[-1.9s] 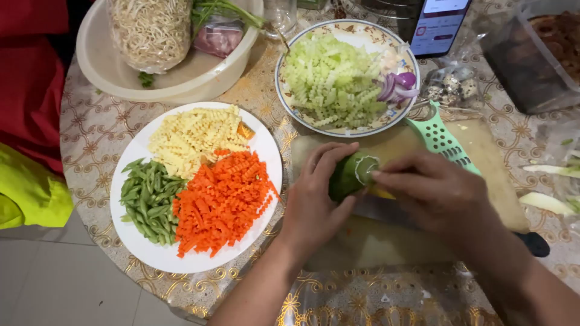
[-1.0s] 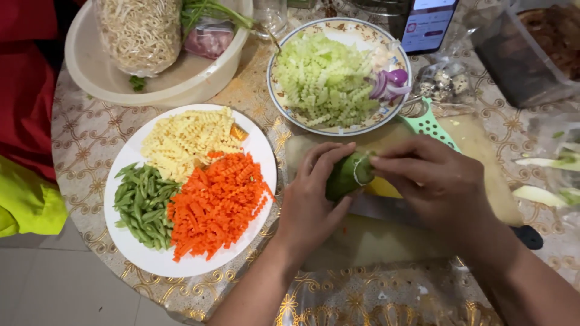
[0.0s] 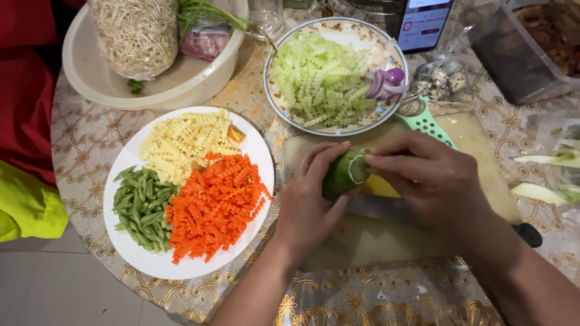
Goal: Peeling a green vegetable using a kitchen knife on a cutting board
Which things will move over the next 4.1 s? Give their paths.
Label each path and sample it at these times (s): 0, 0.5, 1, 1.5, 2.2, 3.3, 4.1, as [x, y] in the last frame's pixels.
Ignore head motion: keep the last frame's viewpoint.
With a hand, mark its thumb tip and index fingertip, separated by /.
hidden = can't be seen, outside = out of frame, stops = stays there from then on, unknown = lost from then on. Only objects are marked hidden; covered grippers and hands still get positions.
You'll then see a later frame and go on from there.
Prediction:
green chayote: [343, 173] [343, 174] [346, 175] [343, 176] [345, 173] [353, 163] [353, 161]
small chayote end piece: [360, 168] [358, 168] [364, 170] [358, 170] [362, 168] [366, 157] [364, 156]
left hand: [350, 192]/[347, 146] [345, 198]/[347, 144] [353, 193]/[351, 146] [351, 195]/[349, 145] [353, 192]/[350, 145] [355, 184]/[359, 135] [361, 179]/[355, 135]
right hand: [376, 167]/[367, 162] [377, 181]/[359, 176] [381, 169]/[374, 158] [372, 174]/[362, 169] [375, 166]/[370, 156] [375, 166]/[367, 164] [419, 148]/[411, 139]

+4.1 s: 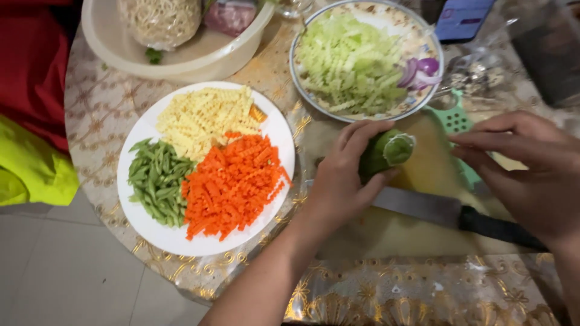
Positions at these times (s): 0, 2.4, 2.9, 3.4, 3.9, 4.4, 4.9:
right hand: [458, 144]/[451, 134] [528, 29]/[509, 9] [444, 119]/[435, 83] [495, 25]/outside [479, 24]/outside [434, 140]/[437, 86] [405, 181]/[410, 122]

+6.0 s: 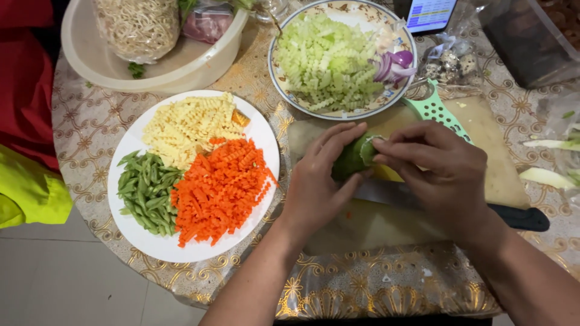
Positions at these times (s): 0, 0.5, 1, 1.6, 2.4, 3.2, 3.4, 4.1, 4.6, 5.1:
small chayote end piece: [371, 150] [365, 145] [378, 151] [370, 141] [382, 141] [386, 140] [387, 140] [380, 138] [379, 150] [383, 142]
left hand: [358, 175]/[363, 127] [359, 173]/[356, 124] [358, 171]/[350, 123] [361, 178]/[357, 127] [370, 179]/[373, 121] [366, 176]/[369, 120] [364, 177]/[367, 122] [365, 177]/[367, 122] [365, 176]/[366, 122] [367, 172]/[364, 120]
right hand: [378, 157]/[378, 139] [372, 151]/[370, 137] [383, 156]/[385, 147] [375, 141]/[376, 134] [389, 149]/[390, 139] [398, 149]/[397, 137] [401, 145]/[400, 133] [388, 149]/[390, 135] [385, 162]/[383, 146] [398, 155]/[401, 129]

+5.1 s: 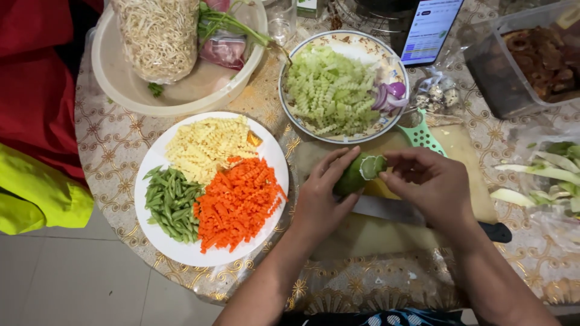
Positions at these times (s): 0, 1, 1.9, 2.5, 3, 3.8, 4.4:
green chayote: [356, 175] [356, 175] [357, 166] [336, 167] [342, 171] [358, 178] [352, 177]
small chayote end piece: [373, 167] hidden [398, 164] stops
black-handled kitchen knife: [406, 213] [406, 213] [412, 213] [442, 200] [466, 175] [391, 181] [374, 187]
left hand: [360, 190]/[358, 149] [361, 192]/[356, 149] [358, 186]/[347, 146] [321, 174]/[322, 144] [360, 196]/[328, 150] [384, 197]/[341, 161] [371, 195]/[330, 150]
right hand: [386, 178]/[388, 156] [379, 182]/[381, 159] [438, 243]/[428, 222] [471, 223]/[475, 211] [467, 224]/[465, 200] [417, 232]/[414, 217] [397, 234]/[405, 227]

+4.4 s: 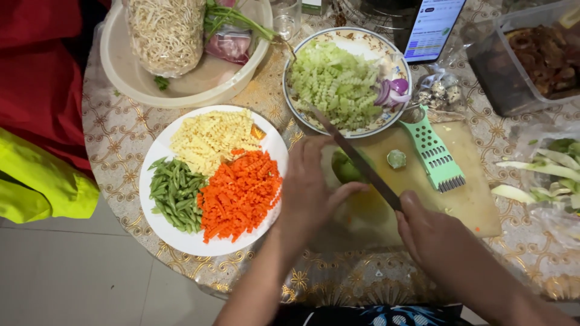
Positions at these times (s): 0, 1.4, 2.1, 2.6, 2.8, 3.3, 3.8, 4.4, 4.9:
green chayote: [351, 167] [360, 171] [361, 169] [374, 174] [361, 172] [368, 175] [363, 175] [365, 174] [352, 184]
black-handled kitchen knife: [372, 177] [397, 177] [377, 163] [383, 166] [367, 161] [396, 181] [388, 183] [388, 186] [376, 187]
left hand: [368, 184]/[329, 141] [346, 191]/[369, 160] [346, 190]/[370, 155] [369, 201]/[389, 155] [356, 188]/[380, 154] [352, 191]/[381, 159] [346, 202]/[378, 145] [347, 212]/[376, 137] [378, 194]/[337, 143]
right hand: [394, 224]/[402, 218] [431, 212]/[434, 205] [389, 165]/[403, 199] [396, 157]/[435, 206] [392, 190]/[391, 191] [426, 208]/[437, 210] [416, 206]/[424, 216] [403, 210]/[400, 198] [419, 228]/[397, 203]

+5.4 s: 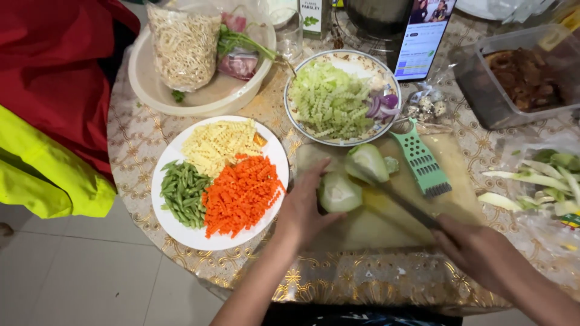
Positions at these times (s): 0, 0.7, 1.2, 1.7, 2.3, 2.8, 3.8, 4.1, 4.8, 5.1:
green chayote: [340, 192] [363, 158] [342, 154] [344, 147] [351, 156] [347, 155] [361, 166] [362, 167] [368, 172] [367, 170]
black-handled kitchen knife: [397, 198] [397, 109] [365, 151] [348, 166] [347, 168] [343, 175] [342, 164] [346, 169] [343, 165] [342, 176]
left hand: [344, 216]/[327, 160] [351, 164]/[350, 135] [334, 149]/[327, 127] [333, 157]/[325, 134] [345, 162]/[344, 140] [336, 155]/[336, 137] [351, 172]/[357, 166] [351, 173]/[353, 150] [358, 181]/[365, 179] [356, 183]/[356, 154]
right hand: [437, 240]/[439, 238] [407, 154]/[403, 143] [382, 172]/[377, 139] [370, 186]/[369, 146] [372, 186]/[367, 143] [374, 191]/[365, 145] [370, 186]/[370, 147] [374, 188]/[370, 149] [374, 187]/[373, 157] [376, 192]/[367, 152]

